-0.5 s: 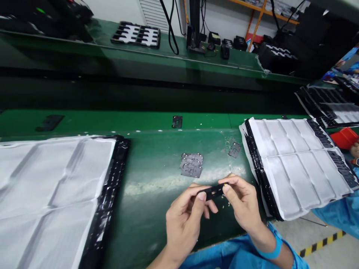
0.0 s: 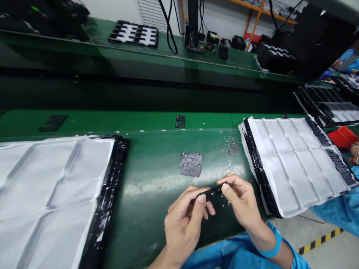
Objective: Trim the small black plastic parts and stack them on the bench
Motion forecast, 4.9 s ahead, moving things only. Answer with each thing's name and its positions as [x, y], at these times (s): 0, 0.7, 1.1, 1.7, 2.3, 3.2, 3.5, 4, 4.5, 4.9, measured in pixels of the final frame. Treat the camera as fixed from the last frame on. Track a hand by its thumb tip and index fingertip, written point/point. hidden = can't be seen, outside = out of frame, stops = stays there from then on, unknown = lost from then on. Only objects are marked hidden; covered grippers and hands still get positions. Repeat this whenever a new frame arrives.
small black plastic plate: [212, 192] [211, 194] [212, 196] [201, 198] [187, 199] [187, 171] [185, 182] [185, 182] [185, 182] [185, 186]
stack of black plastic plates: [191, 164] [191, 164] [191, 164] [191, 164] [191, 164] [191, 164] [190, 164] [185, 168] [180, 160] [178, 162]
left hand: [204, 196]/[214, 192] [202, 198]/[212, 193] [203, 199]/[212, 195] [200, 195]/[205, 198] [191, 191]/[199, 196] [185, 171]/[185, 157] [187, 171]/[190, 156] [182, 172]/[185, 168] [176, 163]/[177, 155] [178, 190]/[179, 188]
right hand: [222, 184]/[216, 186] [220, 185]/[215, 187] [219, 183]/[215, 190] [215, 188]/[210, 190] [207, 191]/[202, 194] [202, 176]/[199, 158] [196, 173]/[192, 151] [194, 173]/[189, 168] [230, 155]/[232, 140] [228, 156]/[234, 147]

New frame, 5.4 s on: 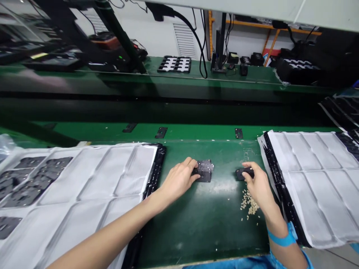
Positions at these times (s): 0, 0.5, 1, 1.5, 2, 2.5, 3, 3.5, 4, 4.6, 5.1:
small black plastic plate: [244, 174] [218, 191] [218, 201] [227, 199] [233, 193] [236, 193] [235, 195] [234, 198] [234, 200] [234, 198] [236, 197]
left hand: [197, 174]/[197, 171] [216, 194]/[217, 198] [216, 203]/[218, 212] [225, 202]/[226, 212] [232, 196]/[232, 207] [234, 195]/[233, 207] [229, 191]/[236, 198] [225, 193]/[234, 202] [225, 194]/[234, 203] [228, 195]/[236, 201] [230, 194]/[238, 195]
right hand: [247, 173]/[242, 166] [223, 190]/[222, 185] [228, 194]/[218, 200] [235, 193]/[228, 203] [242, 189]/[237, 196] [248, 197]/[238, 194] [242, 194]/[240, 208] [241, 199]/[238, 213] [241, 202]/[233, 209] [241, 199]/[238, 215] [242, 196]/[239, 210]

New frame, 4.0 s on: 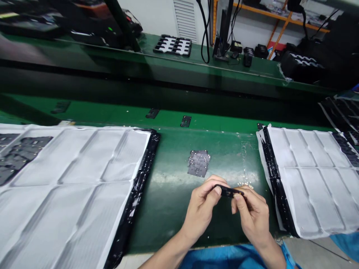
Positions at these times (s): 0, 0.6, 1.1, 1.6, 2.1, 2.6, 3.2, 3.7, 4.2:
small black plastic plate: [229, 192] [230, 190] [232, 189] [229, 192] [225, 193] [224, 194] [226, 197] [223, 198] [217, 200]
left hand: [221, 185]/[229, 194] [224, 187]/[231, 193] [226, 186]/[234, 187] [222, 187]/[233, 189] [219, 188]/[228, 191] [216, 187]/[224, 193] [220, 191]/[226, 196] [217, 192]/[223, 197] [212, 196]/[218, 201]
right hand: [236, 194]/[227, 200] [236, 191]/[233, 207] [237, 189]/[234, 201] [235, 190]/[234, 205] [232, 192]/[234, 210] [230, 196]/[224, 200] [235, 193]/[226, 195] [231, 190]/[224, 197] [225, 189]/[219, 199]

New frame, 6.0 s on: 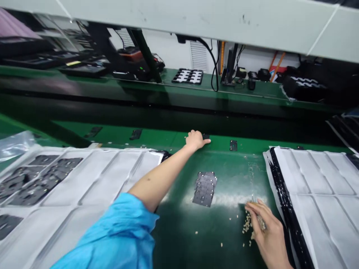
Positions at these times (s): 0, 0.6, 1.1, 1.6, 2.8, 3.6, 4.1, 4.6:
small black plastic plate: [205, 137] [249, 194] [275, 264] [254, 243] [253, 228] [243, 238] [240, 238] [238, 234]
left hand: [207, 138]/[202, 135] [236, 185]/[227, 193] [239, 219]/[230, 234] [236, 221]/[227, 235] [235, 216]/[237, 230] [229, 210]/[239, 220] [228, 212]/[238, 222] [227, 209]/[236, 220]
right hand: [252, 212]/[246, 206] [253, 203]/[249, 190] [248, 210]/[239, 210] [244, 209]/[235, 216] [250, 211]/[243, 214] [247, 224]/[238, 220] stops

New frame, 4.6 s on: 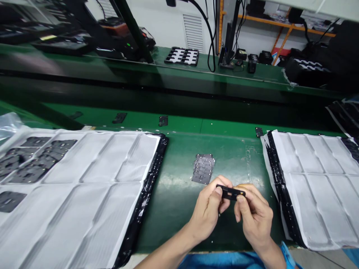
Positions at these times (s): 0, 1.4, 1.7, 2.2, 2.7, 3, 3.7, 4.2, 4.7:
small black plastic plate: [231, 193] [236, 188] [234, 189] [230, 192] [229, 192] [228, 191] [228, 194] stops
left hand: [222, 183]/[231, 194] [230, 183]/[233, 189] [228, 183]/[231, 191] [221, 184]/[225, 193] [220, 188]/[225, 195] [220, 189]/[226, 195] [221, 191]/[226, 198] [219, 192]/[224, 200] [219, 192]/[222, 202]
right hand: [240, 196]/[230, 193] [245, 190]/[238, 190] [243, 192]/[236, 192] [238, 194]/[231, 187] [241, 193]/[235, 187] [241, 190]/[236, 188] [242, 192]/[236, 192] [241, 195]/[237, 199] [243, 193]/[236, 195]

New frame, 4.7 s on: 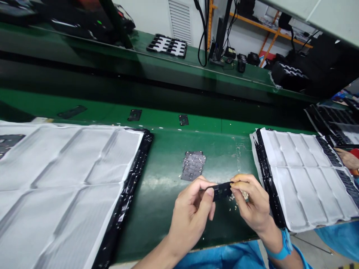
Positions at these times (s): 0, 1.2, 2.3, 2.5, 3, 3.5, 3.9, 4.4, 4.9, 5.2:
small black plastic plate: [220, 191] [223, 189] [219, 193] [219, 194] [218, 196] [208, 195] [201, 194] [190, 182] stops
left hand: [213, 187]/[216, 197] [217, 184]/[219, 190] [212, 187]/[215, 198] [211, 190]/[214, 198] [213, 190]/[214, 196] [202, 192]/[203, 196] [197, 187]/[195, 194] [186, 180]/[187, 180] [175, 166]/[176, 163] [182, 121]/[175, 118]
right hand: [237, 187]/[230, 189] [236, 190]/[230, 180] [229, 185]/[225, 191] [229, 183]/[225, 191] [226, 184]/[222, 193] [216, 185]/[213, 194] [208, 188]/[204, 193] [215, 192]/[209, 189] [221, 188]/[212, 188] [220, 186]/[216, 189]

